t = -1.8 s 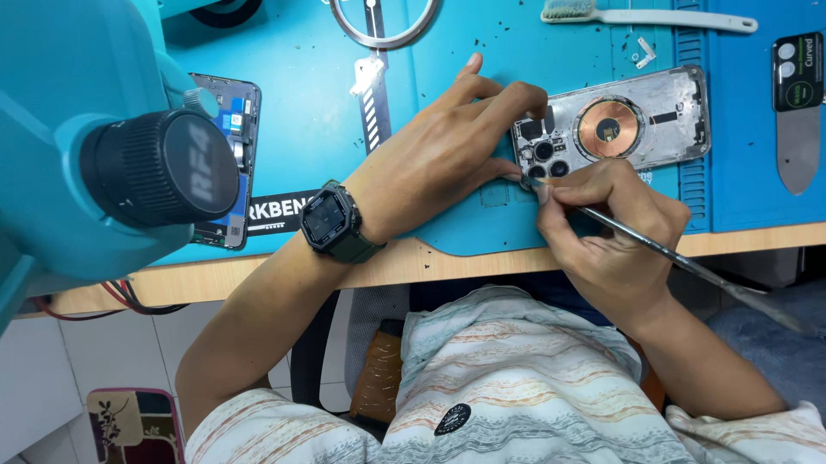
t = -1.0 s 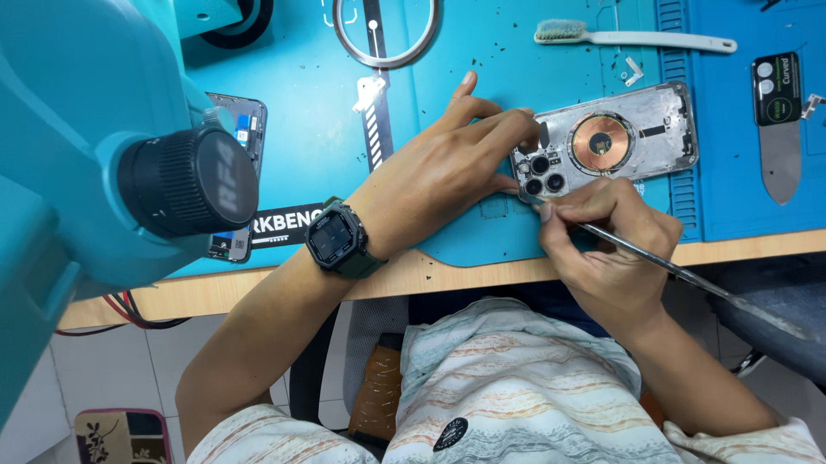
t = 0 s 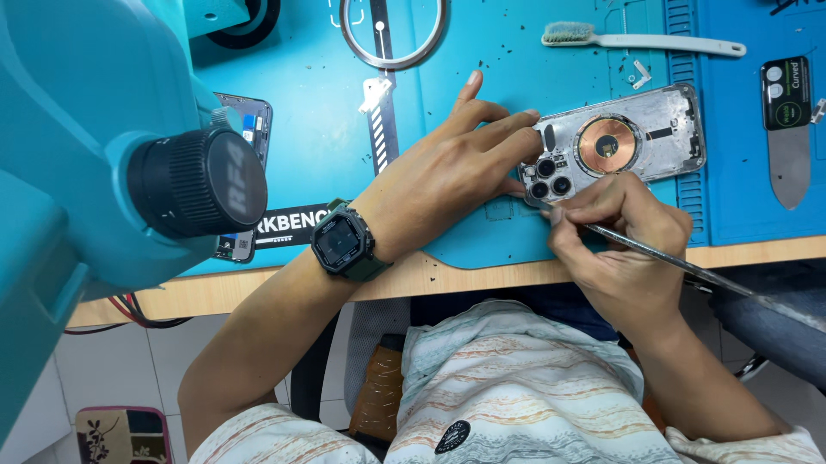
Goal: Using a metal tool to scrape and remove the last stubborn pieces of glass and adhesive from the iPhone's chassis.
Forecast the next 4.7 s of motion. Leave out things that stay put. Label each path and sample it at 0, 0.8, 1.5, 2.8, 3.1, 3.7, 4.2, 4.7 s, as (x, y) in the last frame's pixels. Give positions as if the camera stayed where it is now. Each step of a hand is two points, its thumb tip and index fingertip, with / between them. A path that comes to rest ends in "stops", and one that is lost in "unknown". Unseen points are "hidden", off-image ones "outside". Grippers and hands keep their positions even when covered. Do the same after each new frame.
long metal scraper tool: (681, 264) (661, 274) (693, 245) (815, 243) (820, 237) (815, 227) (795, 236) (796, 269)
left hand: (521, 180)/(526, 153) (520, 182)/(527, 152) (524, 184)/(522, 155) (527, 180)/(529, 197) (535, 187)/(525, 186) (462, 177)/(468, 168) (515, 192)/(540, 201) (547, 198)/(544, 210)
right hand: (556, 203)/(573, 220) (556, 198)/(567, 219) (564, 205)/(580, 223) (757, 169)/(775, 196) (766, 161)/(776, 189) (770, 166)/(778, 166) (734, 160)/(752, 164) (763, 171)/(772, 162)

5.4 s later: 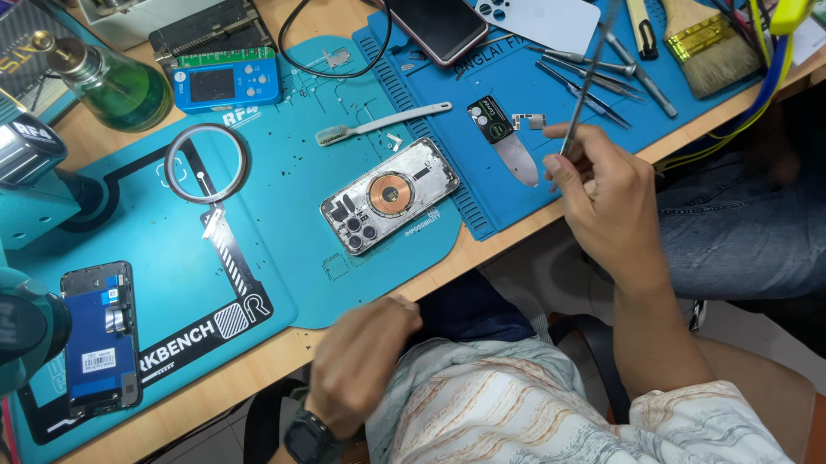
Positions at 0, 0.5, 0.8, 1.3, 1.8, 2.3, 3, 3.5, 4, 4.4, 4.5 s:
long metal scraper tool: (586, 84) (529, 119) (511, 123) stops
white toothbrush: (383, 122) (383, 122) (383, 122) (383, 122) (383, 122) (383, 126) (488, 176) (492, 177) (502, 183) (516, 188) (500, 187)
left hand: (420, 326)/(415, 317) (436, 334)/(389, 291) (398, 298)/(387, 299) (441, 323)/(394, 285) (442, 358)/(430, 343) (406, 255)/(389, 218) (397, 227)/(397, 198) (399, 228)/(397, 198) (398, 229)/(398, 199) (408, 242)/(377, 164) (399, 254)/(339, 161)
right hand: (549, 157)/(549, 134) (545, 160)/(549, 142) (536, 218)/(545, 208) (460, 266)/(460, 238) (472, 353)/(464, 340) (413, 123)/(389, 104) (486, 152)/(465, 154) (524, 162)/(501, 158) (527, 180)/(509, 179) (523, 191)/(514, 181) (531, 170)/(520, 162)

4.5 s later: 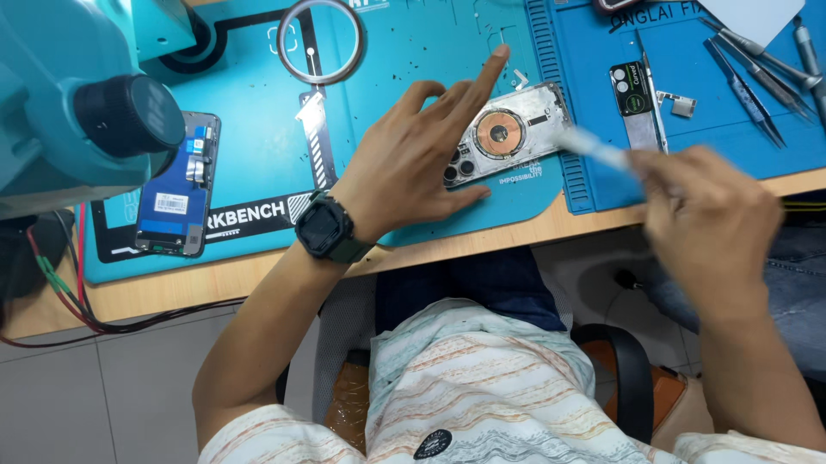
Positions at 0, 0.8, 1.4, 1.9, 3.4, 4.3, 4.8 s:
white toothbrush: (629, 161) (514, 93) (563, 87) (599, 131) (524, 111) (489, 40) (574, 41)
left hand: (491, 196)/(494, 66) (458, 181)/(391, 50) (460, 182)/(424, 71) (455, 182)/(454, 127) (478, 228)/(425, 80) (470, 188)/(382, 49) (473, 180)/(461, 62)
right hand: (670, 154)/(664, 141) (526, 78)/(523, 85) (576, 76)/(579, 81) (548, 132)/(579, 127) (509, 121)/(544, 105) (470, 72)/(505, 59) (572, 60)/(571, 11)

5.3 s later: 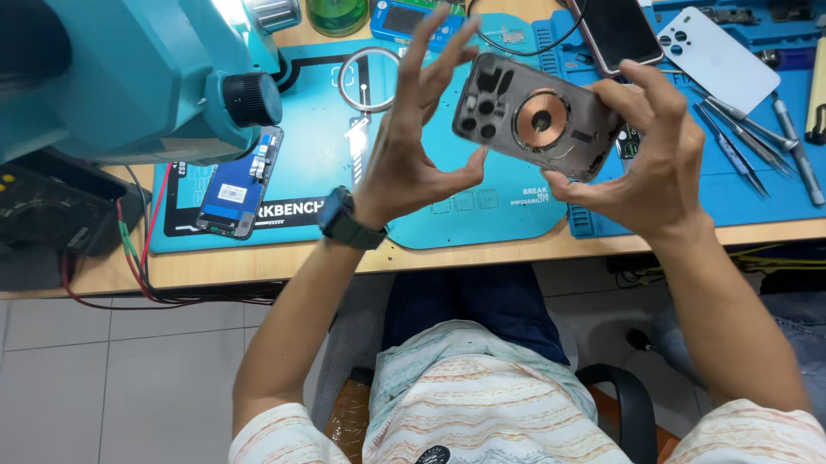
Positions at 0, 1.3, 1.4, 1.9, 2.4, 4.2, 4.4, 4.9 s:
iPhone chassis with copper coil: (539, 120) (518, 164) (521, 167) (523, 177) (485, 169) (486, 195) stops
long metal scraper tool: (636, 126) (636, 126) (636, 126) (636, 126) (636, 126) (676, 231) (648, 196) (631, 152)
left hand: (491, 152)/(440, 41) (509, 180)/(506, 131) (509, 179)/(510, 131) (506, 179)/(513, 135) (510, 175)/(500, 129) (505, 229)/(513, 182) (512, 232)/(523, 178) (501, 227)/(529, 192)
right hand: (543, 164)/(623, 74) (531, 153)/(545, 154) (533, 152)/(546, 152) (551, 154)/(559, 135) (689, 127)/(707, 118) (734, 233)/(701, 244) (613, 207)/(621, 210) (595, 174)/(599, 162)

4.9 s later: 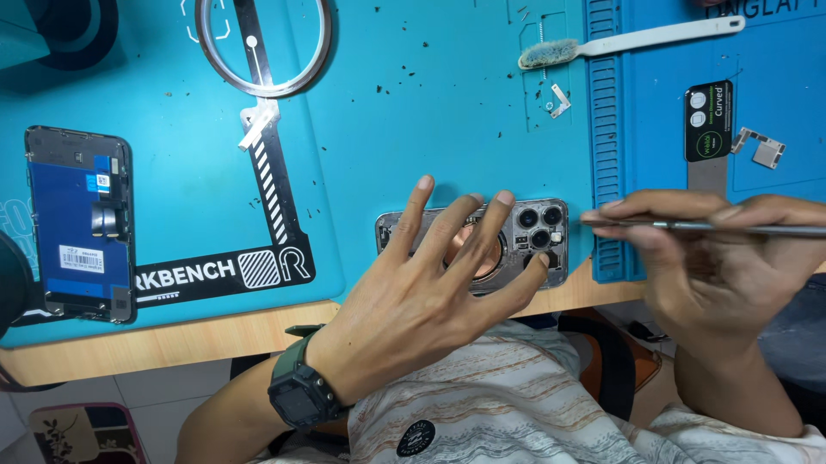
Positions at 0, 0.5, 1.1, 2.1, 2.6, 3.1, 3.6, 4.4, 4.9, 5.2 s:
long metal scraper tool: (729, 228) (687, 253) (674, 287) (669, 300) (665, 313) (669, 316) (662, 303) (643, 271) (622, 365) (685, 352)
left hand: (495, 283)/(541, 256) (523, 288)/(548, 246) (530, 295)/(549, 245) (529, 296)/(548, 244) (530, 294)/(549, 244) (526, 291)/(550, 245) (531, 290)/(541, 255) (517, 274)/(522, 257) (511, 268)/(514, 258) (517, 272)/(523, 261)
right hand: (649, 229)/(658, 200) (590, 253)/(639, 243) (590, 264)/(615, 254) (586, 253)/(611, 260) (571, 256)/(608, 267) (573, 251)/(599, 268) (575, 257)/(608, 258) (557, 241)/(617, 255) (559, 281)/(598, 323) (599, 317)/(661, 313)

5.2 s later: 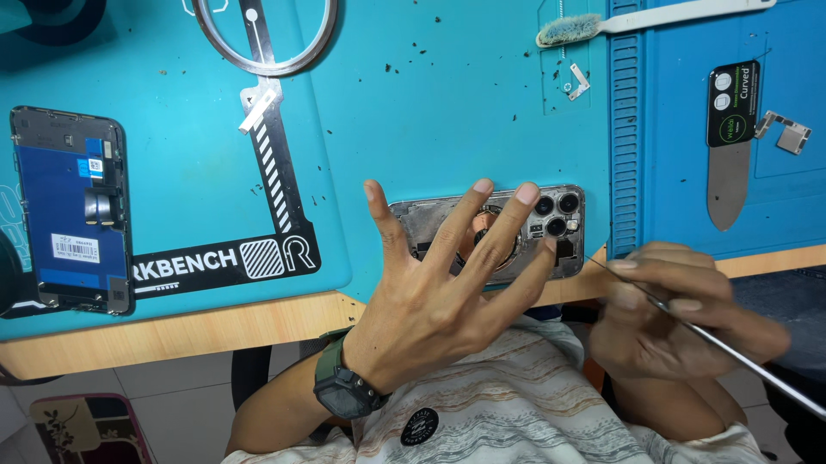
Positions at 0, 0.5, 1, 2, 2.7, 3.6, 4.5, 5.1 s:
long metal scraper tool: (720, 344) (799, 316) (713, 289) (657, 286) (655, 289) (654, 293) (655, 294) (675, 295)
left hand: (532, 261)/(539, 250) (520, 264)/(529, 253) (540, 267)/(554, 256) (535, 275)/(545, 251) (534, 273)/(553, 244) stops
right hand: (616, 307)/(685, 303) (815, 317)/(753, 323) (692, 292)/(671, 266) (604, 266)/(568, 248) (595, 269)/(562, 248) (588, 277)/(565, 245) (598, 274)/(570, 248) (610, 270)/(582, 242)

